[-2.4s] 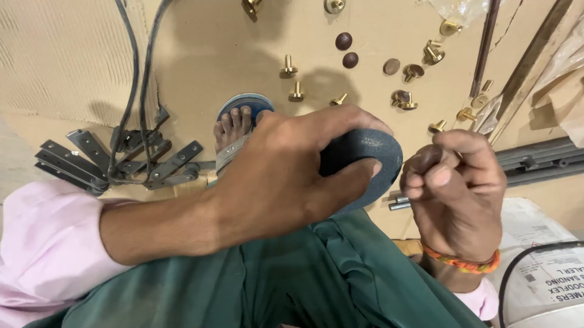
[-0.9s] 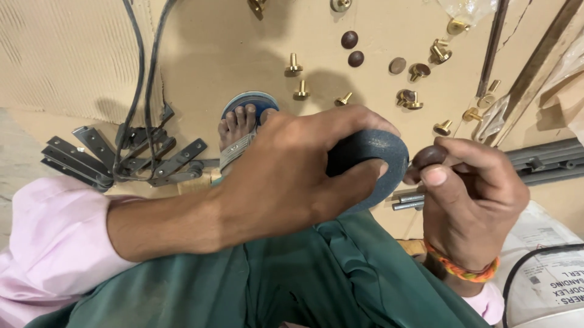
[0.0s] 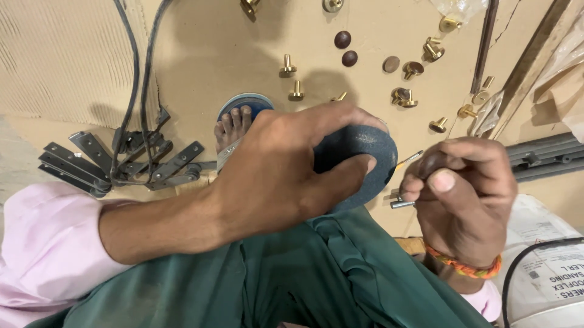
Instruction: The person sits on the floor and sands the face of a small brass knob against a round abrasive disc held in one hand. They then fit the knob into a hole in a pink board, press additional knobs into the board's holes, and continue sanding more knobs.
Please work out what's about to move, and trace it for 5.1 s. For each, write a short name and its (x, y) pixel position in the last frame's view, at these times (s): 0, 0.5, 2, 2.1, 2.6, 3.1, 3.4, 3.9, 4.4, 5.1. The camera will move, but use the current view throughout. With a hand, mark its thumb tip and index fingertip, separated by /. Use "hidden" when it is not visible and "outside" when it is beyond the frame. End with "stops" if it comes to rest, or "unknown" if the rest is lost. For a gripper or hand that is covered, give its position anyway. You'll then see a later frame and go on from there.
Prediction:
brown-faced brass knob: (432, 164) (426, 161) (432, 158) (426, 157) (413, 156) (440, 163) (433, 157) (417, 156) (408, 160) (436, 157)
right hand: (443, 176)/(450, 163) (436, 172)/(440, 156) (442, 171)/(442, 150) (432, 171)/(441, 150) (410, 163)/(434, 149) (444, 176)/(459, 161) (442, 172)/(447, 148) (415, 166)/(431, 148) (408, 168)/(425, 143) (447, 169)/(447, 156)

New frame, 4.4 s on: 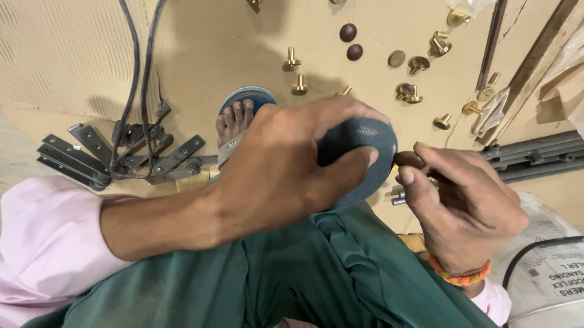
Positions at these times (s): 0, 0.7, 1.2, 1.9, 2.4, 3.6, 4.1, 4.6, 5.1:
brown-faced brass knob: (410, 160) (437, 158) (419, 158) (434, 163) (429, 155) (435, 159) (422, 159) (425, 168) (434, 158)
left hand: (369, 156)/(377, 122) (367, 168)/(382, 131) (372, 168)/(386, 135) (370, 163)/(379, 130) (374, 169)/(390, 132) (371, 170)/(384, 132) (375, 169)/(389, 132) (371, 165)/(384, 128) (376, 171)/(389, 134)
right hand: (409, 169)/(426, 143) (448, 170)/(448, 156) (418, 168)/(441, 154) (441, 178)/(448, 157) (434, 172)/(446, 150) (443, 173)/(448, 136) (419, 169)/(440, 154) (424, 174)/(439, 162) (441, 173)/(445, 155)

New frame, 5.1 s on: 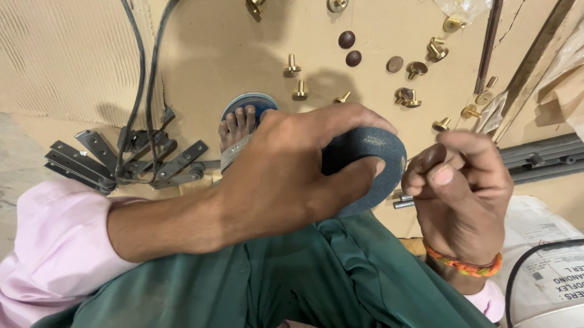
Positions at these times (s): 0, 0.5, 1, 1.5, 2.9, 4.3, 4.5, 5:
brown-faced brass knob: (434, 159) (408, 154) (425, 152) (420, 156) (417, 153) (422, 159) (416, 160) (439, 172)
left hand: (375, 171)/(387, 134) (370, 165)/(382, 127) (366, 161)/(375, 123) (374, 164)/(387, 127) (373, 169)/(385, 128) (369, 170)/(385, 128) (372, 170)/(384, 129) (370, 161)/(383, 124)
right hand: (442, 173)/(446, 155) (408, 162)/(430, 142) (433, 170)/(439, 145) (417, 164)/(437, 153) (422, 166)/(435, 149) (423, 169)/(438, 155) (416, 171)/(438, 149) (441, 182)/(454, 167)

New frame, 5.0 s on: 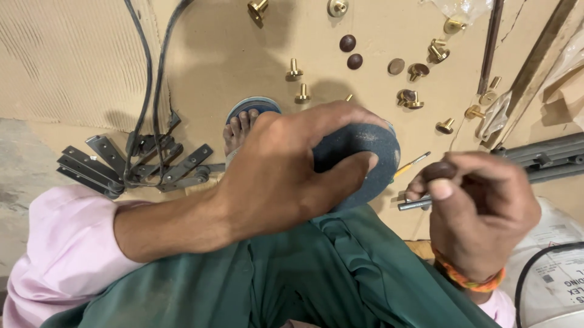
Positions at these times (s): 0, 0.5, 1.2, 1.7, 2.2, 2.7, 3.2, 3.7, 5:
brown-faced brass knob: (439, 172) (434, 165) (410, 165) (439, 164) (431, 162) (415, 164) (439, 169) (440, 162) (446, 169)
right hand: (441, 183)/(454, 167) (446, 177)/(444, 163) (410, 170)/(432, 153) (450, 180)/(449, 154) (439, 176)/(441, 154) (415, 172)/(436, 152) (449, 183)/(450, 168) (450, 177)/(448, 149) (453, 183)/(459, 165)

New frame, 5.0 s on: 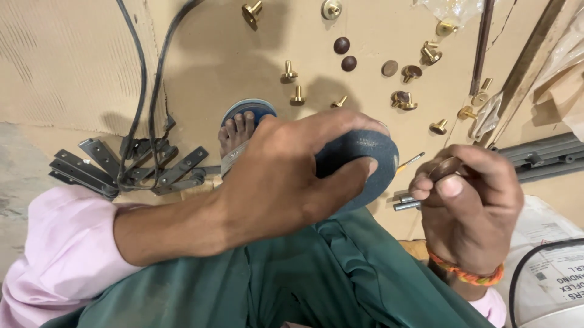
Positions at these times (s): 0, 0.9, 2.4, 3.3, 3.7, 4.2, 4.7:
brown-faced brass knob: (445, 169) (422, 162) (423, 160) (456, 163) (452, 169) (444, 170) (436, 166)
right hand: (452, 184)/(458, 165) (422, 170)/(442, 159) (426, 171)/(439, 158) (466, 179)/(470, 160) (466, 183)/(459, 162) (455, 182)/(447, 170) (441, 179)/(455, 162)

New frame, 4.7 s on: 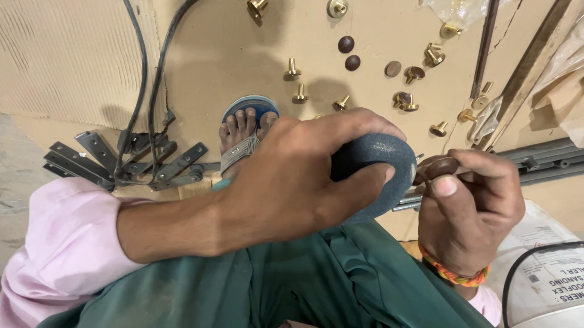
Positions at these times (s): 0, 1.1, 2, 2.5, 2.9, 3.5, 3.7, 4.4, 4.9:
dark blue abrasive disc: (375, 175) (371, 179) (371, 182) (373, 180) (371, 177) (366, 178) (363, 176) (371, 177) (369, 170)
brown-faced brass knob: (441, 169) (415, 177) (449, 167) (445, 178) (431, 175) (418, 179) (455, 175) (438, 171) (416, 170)
left hand: (381, 174)/(396, 137) (377, 179)/(389, 154) (378, 185)/(397, 146) (381, 182)/(398, 145) (378, 177)/(393, 144) (371, 177)/(384, 148) (372, 179)/(383, 141) (375, 176)/(393, 142) (377, 173)/(390, 143)
right hand: (445, 181)/(460, 165) (416, 183)/(437, 166) (460, 182)/(468, 164) (453, 190)/(456, 180) (433, 183)/(452, 170) (419, 182)/(435, 167) (464, 187)/(473, 168) (444, 186)/(453, 167) (414, 175)/(436, 159)

